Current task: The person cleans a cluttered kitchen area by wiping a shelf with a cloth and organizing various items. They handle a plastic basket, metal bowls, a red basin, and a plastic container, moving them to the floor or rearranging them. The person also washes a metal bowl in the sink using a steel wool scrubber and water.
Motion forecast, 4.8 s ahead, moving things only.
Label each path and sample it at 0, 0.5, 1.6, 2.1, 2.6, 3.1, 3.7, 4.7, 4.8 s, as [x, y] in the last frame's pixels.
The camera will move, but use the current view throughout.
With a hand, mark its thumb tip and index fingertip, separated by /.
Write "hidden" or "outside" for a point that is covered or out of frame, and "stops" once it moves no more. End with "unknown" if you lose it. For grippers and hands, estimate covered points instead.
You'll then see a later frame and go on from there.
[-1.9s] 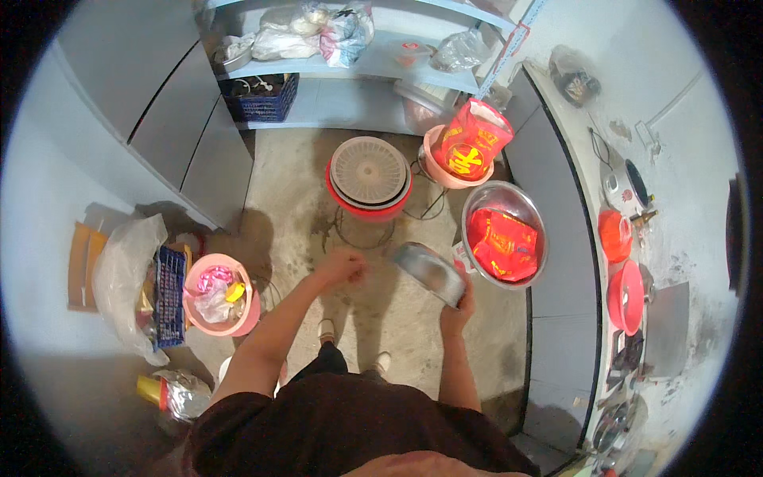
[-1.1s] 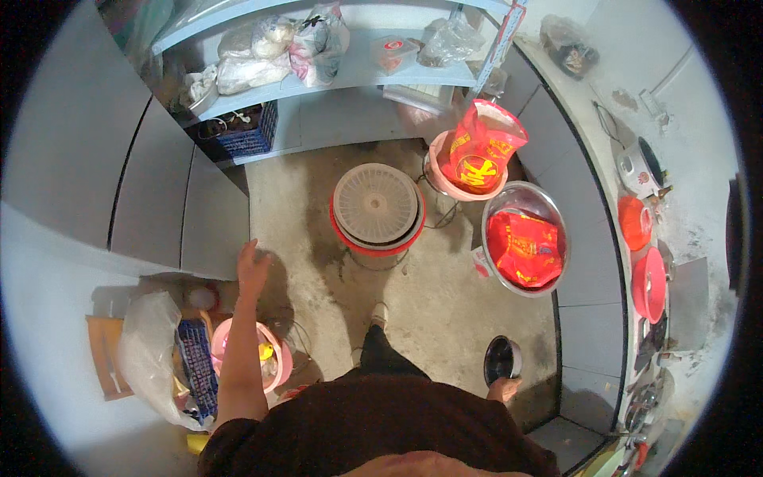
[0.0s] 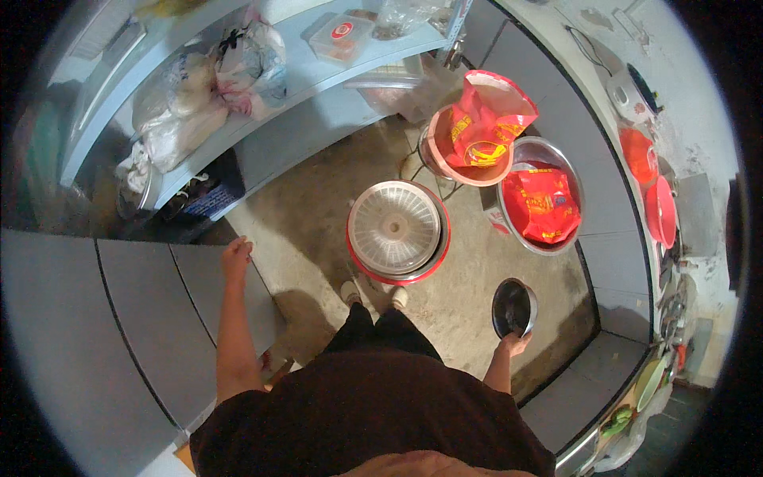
small stainless steel bowl: [514, 309] [523, 313] [490, 348] [475, 264] [443, 167] [424, 151] [412, 156] [381, 115] [380, 112]
gray-brown cloth: hidden [365, 15] [365, 15] [365, 15] [365, 15] [365, 17] [353, 25] [408, 63] [404, 70]
clear plastic container with red label: [342, 38] [342, 38] [342, 38] [350, 34] [326, 37] stops
left hand: [249, 243]/[247, 240] [259, 216]/[248, 209] [315, 111]/[304, 103] [365, 57]/[358, 28] [334, 62]/[339, 42] [359, 27]/[356, 15] [349, 31]/[345, 20] [375, 72]/[413, 62] [376, 85]/[417, 69]
right hand: [523, 330]/[531, 331] [522, 335]/[528, 340] [473, 363]/[471, 362] [458, 278]/[460, 281] [430, 184]/[439, 187] [416, 166]/[424, 169] [405, 169]/[412, 173] [410, 116]/[422, 114] [404, 114]/[414, 115]

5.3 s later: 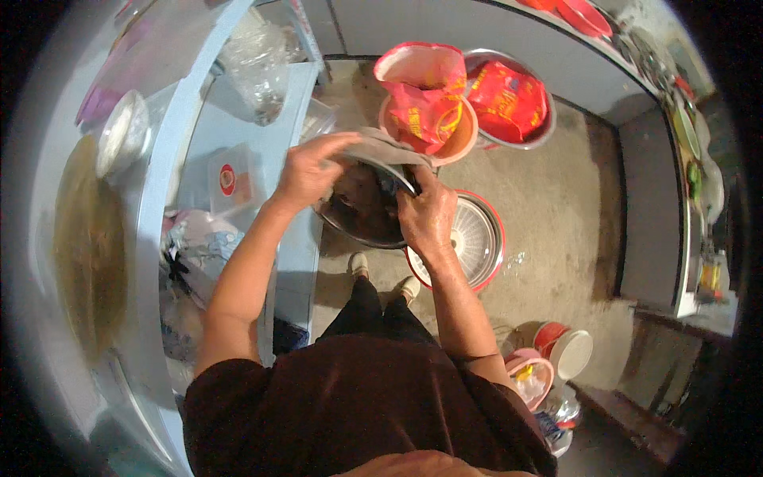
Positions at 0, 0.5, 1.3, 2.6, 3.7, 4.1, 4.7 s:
small stainless steel bowl: [367, 200] [334, 148] [370, 135] [382, 180] [400, 190] [391, 168] [412, 197]
gray-brown cloth: [372, 167] [329, 183] [374, 181] [375, 172] [331, 196] [437, 203] [363, 167]
left hand: [341, 161]/[353, 139] [314, 167]/[317, 156] [354, 183]/[357, 177] [364, 184]/[366, 173] [341, 191]/[344, 176] [416, 222]/[420, 185] [360, 143]/[375, 143]
right hand: [406, 189]/[411, 173] [369, 182]/[391, 143] [406, 161]/[418, 138] [421, 174]/[428, 152] [460, 190]/[439, 180] [409, 205]/[414, 191] [469, 221]/[448, 206]

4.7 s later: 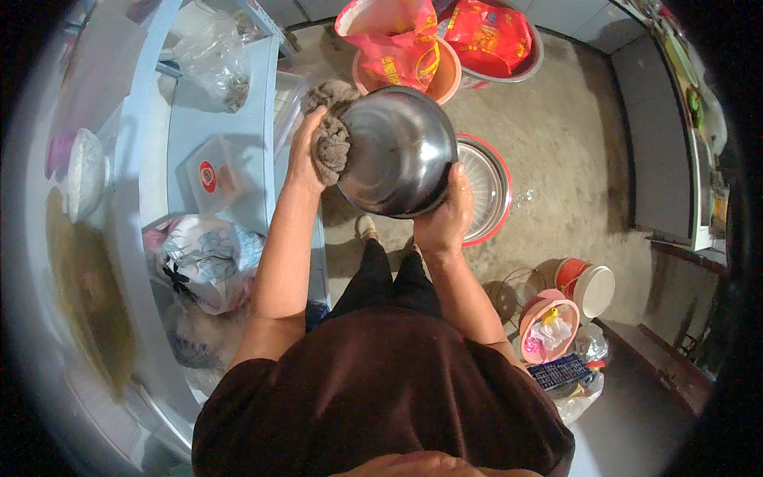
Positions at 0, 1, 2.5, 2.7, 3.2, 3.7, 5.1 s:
small stainless steel bowl: [395, 151] [425, 198] [504, 240] [520, 239] [485, 201] [460, 182] [441, 167]
round white plastic basket: [473, 191] [473, 191] [447, 191] [432, 186] [326, 162] [345, 190] [476, 215]
gray-brown cloth: [330, 131] [389, 166] [390, 213] [376, 218] [319, 248] [321, 272] [344, 231]
left hand: [325, 107]/[342, 102] [376, 136]/[387, 132] [401, 196]/[396, 197] [387, 198]/[384, 198] [311, 226]/[321, 229] [319, 246]/[329, 249] [329, 215]/[333, 208]
right hand: [464, 168]/[437, 154] [407, 221]/[421, 227] [481, 274]/[484, 268] [497, 272]/[503, 265] [471, 220]/[475, 218] [447, 207]/[447, 205] [499, 239]/[516, 242]

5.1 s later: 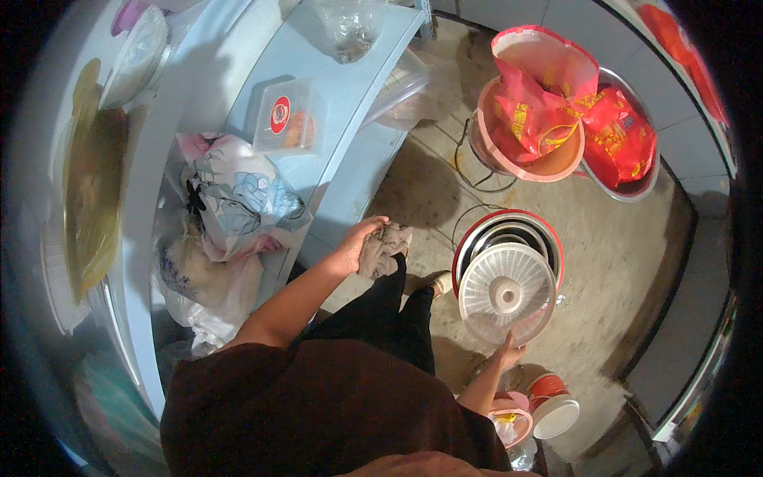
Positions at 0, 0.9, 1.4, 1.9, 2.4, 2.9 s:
gray-brown cloth: [385, 248] [382, 202] [329, 151] [344, 144] [377, 148] [387, 173]
clear plastic container with red label: [286, 117] [288, 116] [299, 119] [319, 105] [365, 114] [394, 136]
left hand: [380, 224]/[387, 220] [287, 126]/[255, 115] [285, 121]/[262, 127] [276, 116]/[272, 103] [323, 127]/[314, 103] [368, 174]/[371, 154]
right hand: [513, 332]/[524, 342] [394, 188]/[392, 180] [333, 138]/[333, 131] [345, 138]/[350, 128] [391, 133]/[390, 121] [421, 157]/[435, 161]

